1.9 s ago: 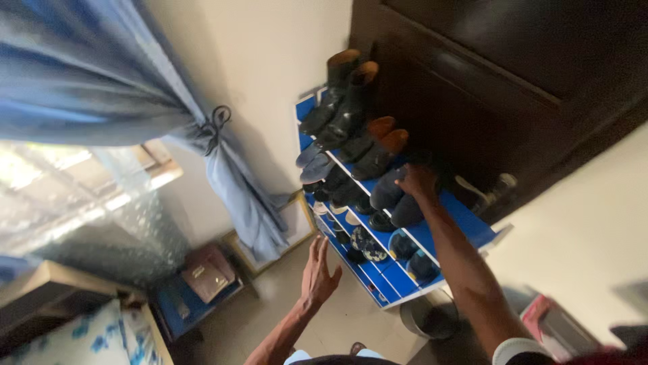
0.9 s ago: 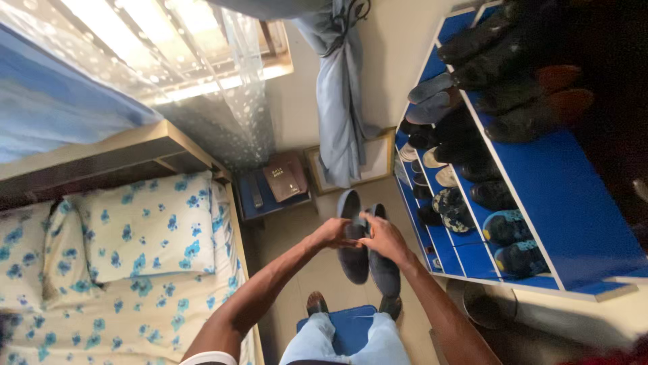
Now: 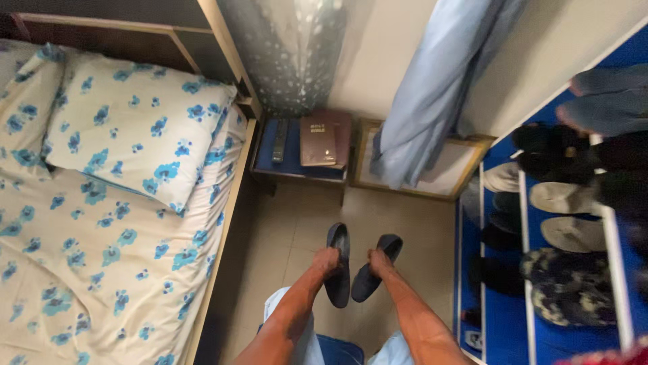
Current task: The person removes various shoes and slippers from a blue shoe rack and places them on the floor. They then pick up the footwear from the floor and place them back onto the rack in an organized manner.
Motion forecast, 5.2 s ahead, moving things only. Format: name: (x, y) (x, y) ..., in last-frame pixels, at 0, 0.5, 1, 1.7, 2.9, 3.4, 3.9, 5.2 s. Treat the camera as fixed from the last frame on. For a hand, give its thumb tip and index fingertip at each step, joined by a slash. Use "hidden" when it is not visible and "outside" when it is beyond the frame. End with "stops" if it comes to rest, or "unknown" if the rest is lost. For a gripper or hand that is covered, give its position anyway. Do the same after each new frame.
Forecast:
navy suede loafer: (337, 266) (341, 289) (341, 289) (341, 289) hidden hidden hidden hidden
navy suede loafer: (375, 270) (360, 279) stops
pair of black ankle boots: outside outside outside outside (335, 294) (299, 282) (288, 263) hidden
pair of black shoes with orange lining: outside outside outside outside outside (387, 231) (341, 262) (346, 276)
left hand: (340, 266)/(336, 262) (370, 263)/(363, 240) (566, 233)/(563, 204) outside (337, 274)/(332, 273) (285, 267)/(279, 265) (282, 255)/(281, 258) (612, 176)/(630, 164)
right hand: (370, 260)/(369, 255) (385, 253)/(391, 236) outside outside outside (387, 210)/(391, 207) (344, 238)/(348, 234) (620, 202)/outside

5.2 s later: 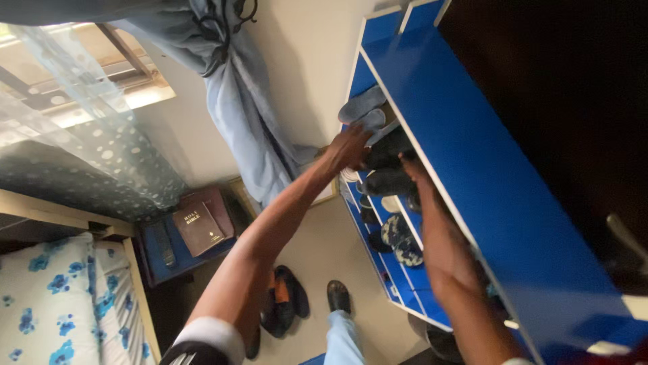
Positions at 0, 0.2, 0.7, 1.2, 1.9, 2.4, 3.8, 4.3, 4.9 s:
pair of blue slip-ons with tan insoles: (367, 114) (358, 115) (321, 167) (262, 269) (239, 281) stops
pair of black suede shoes: (391, 167) (383, 170) (333, 229) (304, 290) (296, 302) stops
pair of black leather shoes: (445, 221) (445, 221) (445, 221) (445, 221) (429, 234) (392, 235) (269, 284) stops
pair of blue sneakers: (486, 295) (486, 295) (486, 295) (486, 295) (456, 288) (416, 297) (310, 291) (320, 281) (320, 281)
left hand: (368, 148)/(372, 134) (381, 121)/(382, 108) (329, 157)/(327, 156) (273, 268)/(275, 265) (451, 247)/(462, 232) (417, 240)/(419, 225) (279, 291)/(271, 281) (282, 288)/(272, 249) (238, 255)/(195, 211)
right hand: (395, 149)/(417, 131) (388, 156)/(413, 134) (330, 227)/(339, 216) (307, 273)/(309, 268) (472, 253)/(482, 252) (425, 272)/(437, 277) (310, 286)/(312, 279) (291, 280)/(307, 254) (306, 250)/(344, 213)

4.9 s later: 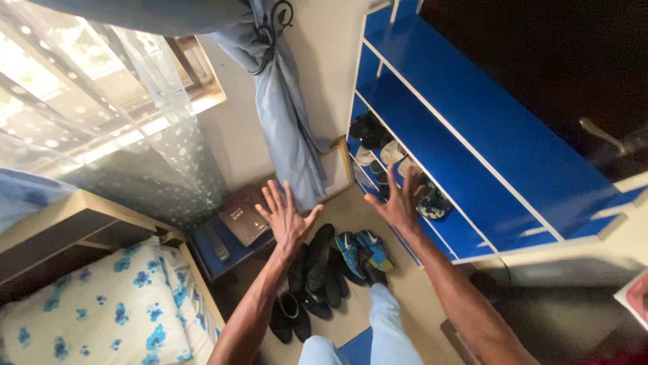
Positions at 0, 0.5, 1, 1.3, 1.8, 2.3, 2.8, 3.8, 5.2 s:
pair of camouflage slides: (432, 201) (432, 201) (432, 201) (424, 185) (414, 197) (354, 221) (358, 238) stops
pair of cream sandals: (399, 159) (399, 159) (399, 159) (399, 159) (399, 159) (399, 159) (399, 159) (357, 223) (360, 243)
left hand: (321, 210)/(284, 183) (302, 212)/(258, 193) (347, 213)/(314, 200) (341, 221)/(312, 209) (344, 221)/(319, 207) (345, 219)/(341, 215) (331, 235)/(318, 234) (342, 223)/(328, 211) (345, 199)/(331, 177)
right hand: (369, 199)/(391, 166) (387, 198)/(410, 166) (398, 193)/(412, 172) (403, 195)/(420, 176) (403, 206)/(409, 195) (351, 228)/(349, 218) (362, 203)/(364, 197) (353, 211)/(358, 208) (362, 138)/(369, 131)

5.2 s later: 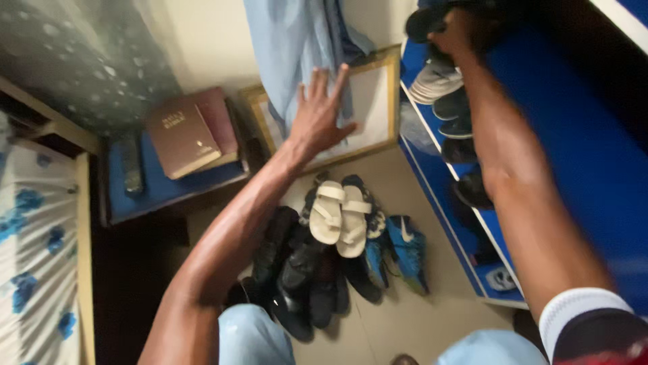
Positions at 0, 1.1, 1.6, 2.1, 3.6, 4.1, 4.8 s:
pair of black strap sandals: (451, 22) (357, 197) stops
dark grey slippers: (461, 150) (466, 138) (440, 160) (401, 188) (378, 240) stops
pair of dark teal flip-flops: (455, 115) (455, 115) (455, 115) (455, 115) (482, 106) (398, 202) (374, 198)
stack of white slippers: (435, 82) (435, 82) (435, 82) (435, 82) (435, 82) (435, 82) (432, 50)
left hand: (357, 126)/(342, 61) (334, 205)/(321, 189) (364, 203)/(357, 193) (395, 217)/(377, 181) (383, 235)/(384, 212) (379, 225)/(375, 192) (378, 220)/(375, 194)
right hand: (430, 37)/(449, 23) (452, 123)/(473, 103) (447, 167)/(458, 157) (402, 193)/(413, 177) (450, 115)/(458, 107) (386, 217)/(386, 199) (435, 61)/(449, 42)

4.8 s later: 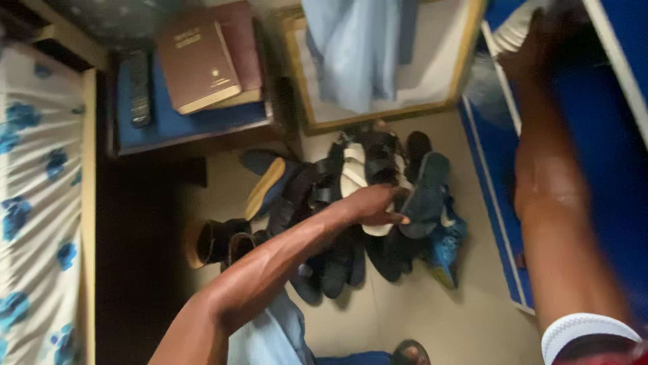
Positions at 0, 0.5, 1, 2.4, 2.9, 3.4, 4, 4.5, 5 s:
stack of white slippers: (518, 27) (502, 40) (387, 150) (321, 147) (315, 162) stops
clear plastic bag of slippers: (489, 93) (489, 93) hidden (466, 122) (437, 140) (433, 125) (401, 130) (417, 135) (407, 151)
left hand: (407, 223)/(409, 192) (401, 201)/(401, 172) (380, 160)/(386, 169) (333, 166)/(304, 152) (356, 168)/(333, 146) (370, 171)/(354, 154) (382, 126)/(396, 128) (381, 143)/(391, 140) (374, 144)/(399, 150)
right hand: (515, 45)/(540, 22) (482, 74)/(491, 66) (385, 192)/(383, 171) (450, 165)/(454, 154) (451, 169)/(460, 141) (461, 152)/(475, 146) (409, 215)/(439, 152) (430, 154)/(431, 135) (414, 174)/(411, 161)

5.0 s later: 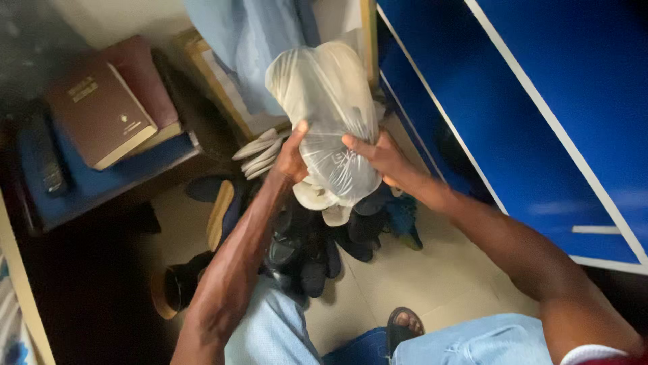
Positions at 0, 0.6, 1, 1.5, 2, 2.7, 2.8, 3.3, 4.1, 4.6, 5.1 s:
clear plastic bag of slippers: (326, 122) (380, 223) (378, 280) stops
dark grey cloth: (454, 152) (454, 152) (454, 152) (430, 143) (361, 141) (347, 191) (343, 188) (340, 190) (345, 190) (346, 189) (333, 191)
bunch of shoe brushes and polish: hidden (486, 218) (486, 218) (486, 218) (486, 218) (486, 218) (486, 218) (468, 216) (442, 238) (436, 242) (427, 251)
left hand: (305, 122)/(332, 122) (358, 182)/(344, 156) (362, 214)/(352, 199) (353, 199)/(342, 194) (307, 132)/(314, 124) (333, 201)/(322, 178) (327, 199)/(307, 178) (326, 198)/(308, 178) (325, 197)/(317, 176) (329, 195)/(313, 174) (309, 187)/(303, 183)
right hand: (345, 141)/(343, 130) (387, 252)/(379, 233) (402, 206)/(401, 187) (419, 149)/(427, 143) (403, 143)/(390, 118) (402, 196)/(417, 171) (429, 198)/(438, 187) (432, 213)/(439, 196) (457, 228)/(455, 225) (416, 236)/(417, 232) (443, 210)/(451, 204)

